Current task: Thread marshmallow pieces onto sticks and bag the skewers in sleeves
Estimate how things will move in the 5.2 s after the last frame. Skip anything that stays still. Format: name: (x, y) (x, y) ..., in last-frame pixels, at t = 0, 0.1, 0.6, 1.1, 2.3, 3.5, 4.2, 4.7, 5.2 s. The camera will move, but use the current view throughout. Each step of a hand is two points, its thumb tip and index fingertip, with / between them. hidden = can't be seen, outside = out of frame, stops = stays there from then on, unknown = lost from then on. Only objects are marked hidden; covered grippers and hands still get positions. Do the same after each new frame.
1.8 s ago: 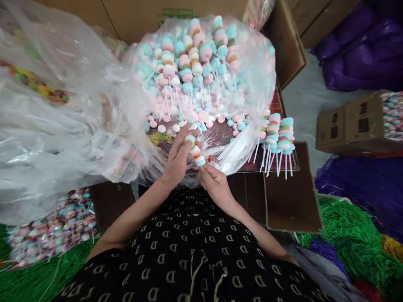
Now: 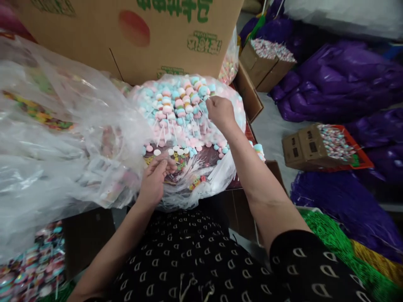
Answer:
white plastic stick: hidden hidden hidden hidden (207, 163) (202, 165) (196, 183) (198, 184) (200, 183)
left hand: (168, 160)/(168, 156) (168, 161)/(169, 158) (173, 162)/(174, 159) (166, 160)/(166, 157) (187, 167)/(188, 163) (191, 175)/(194, 164) (185, 162)/(187, 162) (186, 168)/(187, 160) (187, 172)/(188, 160)
right hand: (209, 100)/(206, 109) (214, 105)/(210, 109) (221, 164)/(217, 169) (220, 165)/(217, 170) (214, 161)/(209, 164) (191, 170)/(193, 171) (191, 181)/(184, 184) (194, 180)/(187, 185) (195, 183)/(190, 187)

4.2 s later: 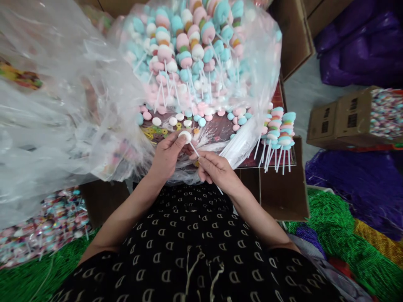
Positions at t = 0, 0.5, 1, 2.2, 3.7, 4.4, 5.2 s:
white plastic stick: (201, 160) (204, 161) (206, 160) (203, 159) (195, 156) (203, 153) (193, 158)
blue and white marshmallow: (185, 137) (186, 137) (190, 141) (190, 147) (194, 155) (202, 149) (192, 156)
orange gummy ring: hidden hidden hidden hidden (180, 138) (200, 144) (189, 152)
left hand: (189, 133)/(191, 134) (190, 141)/(192, 132) (191, 146)/(193, 132) (186, 153)/(194, 139) (177, 138)/(180, 136) (177, 141)/(179, 136) (177, 135)/(179, 135)
right hand: (196, 157)/(187, 160) (199, 156)/(191, 161) (200, 160)/(195, 164) (198, 159)/(194, 166) (195, 163)/(192, 171) (201, 156)/(198, 163) (194, 165)/(190, 171)

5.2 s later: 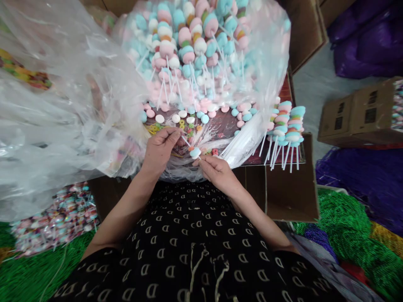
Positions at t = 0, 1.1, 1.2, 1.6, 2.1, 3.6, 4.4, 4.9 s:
white plastic stick: (196, 154) (197, 156) (208, 153) (222, 145) (219, 145) (199, 155) (210, 146) (212, 142)
blue and white marshmallow: (195, 153) (197, 155) (207, 151) (221, 142) (218, 143) (198, 154) (209, 144) (211, 138)
orange gummy ring: (192, 148) (194, 151) (205, 147) (219, 137) (216, 138) (195, 150) (208, 139) (209, 133)
red gummy ring: hidden hidden hidden hidden hidden (184, 138) (207, 137) (208, 131)
left hand: (180, 132)/(182, 132) (176, 134)/(177, 132) (179, 137)/(181, 136) (208, 148)/(212, 149) (184, 145)/(186, 143) (186, 137)/(179, 136) (183, 132)/(187, 130) (177, 125)/(180, 120)
right hand: (197, 162)/(193, 168) (197, 162)/(196, 170) (207, 157)/(204, 165) (220, 149)/(215, 156) (217, 149)/(214, 158) (200, 163)/(195, 169) (208, 149)/(204, 158) (206, 125)/(205, 119)

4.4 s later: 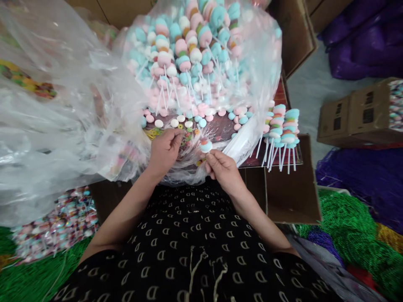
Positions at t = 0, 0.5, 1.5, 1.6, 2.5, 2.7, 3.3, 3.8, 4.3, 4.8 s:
white plastic stick: (207, 149) (209, 146) (212, 138) (210, 139) (208, 161) (208, 160) (203, 159) (201, 155) (199, 160) (198, 164)
blue and white marshmallow: (207, 147) (208, 142) (211, 130) (208, 130) (205, 156) (205, 155) (200, 153) (196, 146) (195, 152) (195, 158)
orange gummy ring: (205, 143) (207, 137) (210, 125) (206, 126) (202, 151) (202, 151) (197, 149) (193, 141) hidden hidden
red gummy ring: (204, 140) (206, 134) (209, 122) (206, 123) (200, 150) (200, 149) (196, 146) (192, 139) hidden hidden
blue and white marshmallow: (202, 122) (200, 125) (200, 142) (198, 141) (191, 137) (192, 140) (194, 139) (189, 132) (189, 134) (186, 142)
left hand: (181, 136)/(186, 134) (176, 129)/(178, 124) (202, 146)/(203, 138) (200, 143)/(201, 136) (194, 142)/(193, 133) (193, 144)/(194, 134) (190, 145)/(196, 134) (186, 134)/(179, 115) (204, 138)/(203, 154) (178, 126)/(191, 132)
right hand: (205, 152)/(202, 161) (204, 129)/(203, 123) (200, 141)/(204, 142) (201, 140)/(203, 141) (207, 164)/(199, 169) (207, 163)/(198, 167) (201, 161)/(194, 167) (201, 161)/(194, 165) (197, 166)/(192, 171) (199, 170)/(193, 177)

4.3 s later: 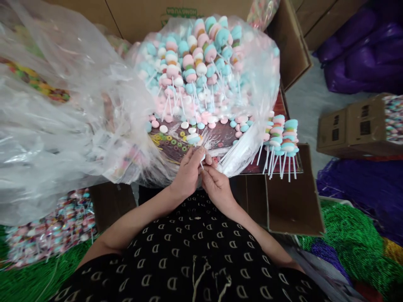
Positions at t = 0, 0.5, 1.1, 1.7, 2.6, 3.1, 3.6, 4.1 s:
white plastic stick: (201, 165) (201, 169) (213, 158) (251, 137) (215, 154) (206, 162) stops
blue and white marshmallow: (198, 157) (197, 163) (210, 151) (252, 128) (213, 150) (203, 157) stops
orange gummy ring: hidden hidden (209, 146) (253, 123) (210, 146) (201, 154) stops
red gummy ring: hidden hidden (207, 144) (253, 120) (209, 144) (200, 152) stops
blue and white marshmallow: (193, 139) (190, 147) (205, 138) (255, 112) (205, 138) (196, 147) stops
left hand: (207, 144)/(206, 159) (182, 132)/(194, 138) (186, 137)/(190, 131) (166, 131)/(170, 126) (183, 139)/(185, 139) (185, 139)/(186, 135) (187, 138)/(184, 137) (189, 138)/(188, 141)
right hand: (200, 170)/(194, 176) (201, 175)/(195, 182) (211, 165)/(205, 168) (241, 141)/(238, 143) (215, 156)/(213, 168) (205, 164)/(201, 170) (205, 164)/(200, 171) (204, 168)/(199, 172)

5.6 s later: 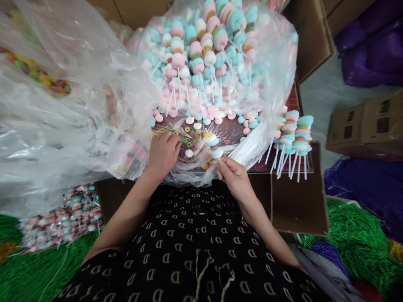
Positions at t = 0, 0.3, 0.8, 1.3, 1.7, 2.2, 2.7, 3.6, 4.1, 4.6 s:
white plastic stick: (219, 157) (218, 158) (214, 160) (210, 163) (209, 164) (208, 161) (206, 151) (208, 162) (230, 152) (256, 141)
blue and white marshmallow: (217, 153) (215, 153) (212, 155) (207, 158) (206, 158) (206, 154) (205, 155) (204, 155) (229, 145) (258, 133)
orange gummy ring: (215, 148) (213, 149) (210, 151) (205, 154) (204, 154) hidden hidden (201, 151) (228, 140) (260, 128)
red gummy ring: (213, 147) (212, 147) (208, 149) (204, 152) (203, 151) hidden hidden hidden (227, 137) (261, 126)
blue and white marshmallow: (212, 141) (210, 141) (206, 144) (200, 147) (200, 146) (200, 139) (202, 141) (199, 145) (227, 131) (263, 119)
yellow gummy ring: (209, 135) (207, 136) (202, 139) (196, 142) (198, 141) (198, 135) (200, 136) (216, 130) (225, 127) (265, 111)
green gummy ring: hidden hidden (178, 135) (191, 136) (195, 140) (197, 131) (198, 132) (215, 127) (224, 124) (266, 107)
left hand: (178, 143)/(181, 144) (178, 143)/(179, 142) (178, 140)/(177, 137) (192, 138)/(187, 137) (193, 143)/(195, 140) (209, 138)/(211, 133) (216, 147)/(216, 156) (196, 127)/(202, 140) (186, 138)/(189, 134) (188, 156)/(189, 153)
right hand: (218, 160)/(210, 164) (216, 162)/(210, 164) (212, 163)/(208, 168) (207, 165)/(203, 169) (206, 166)/(201, 173) (204, 162)/(198, 170) (206, 160)/(206, 176) (207, 165)/(200, 171) (228, 157)/(218, 153) (243, 140)/(241, 139)

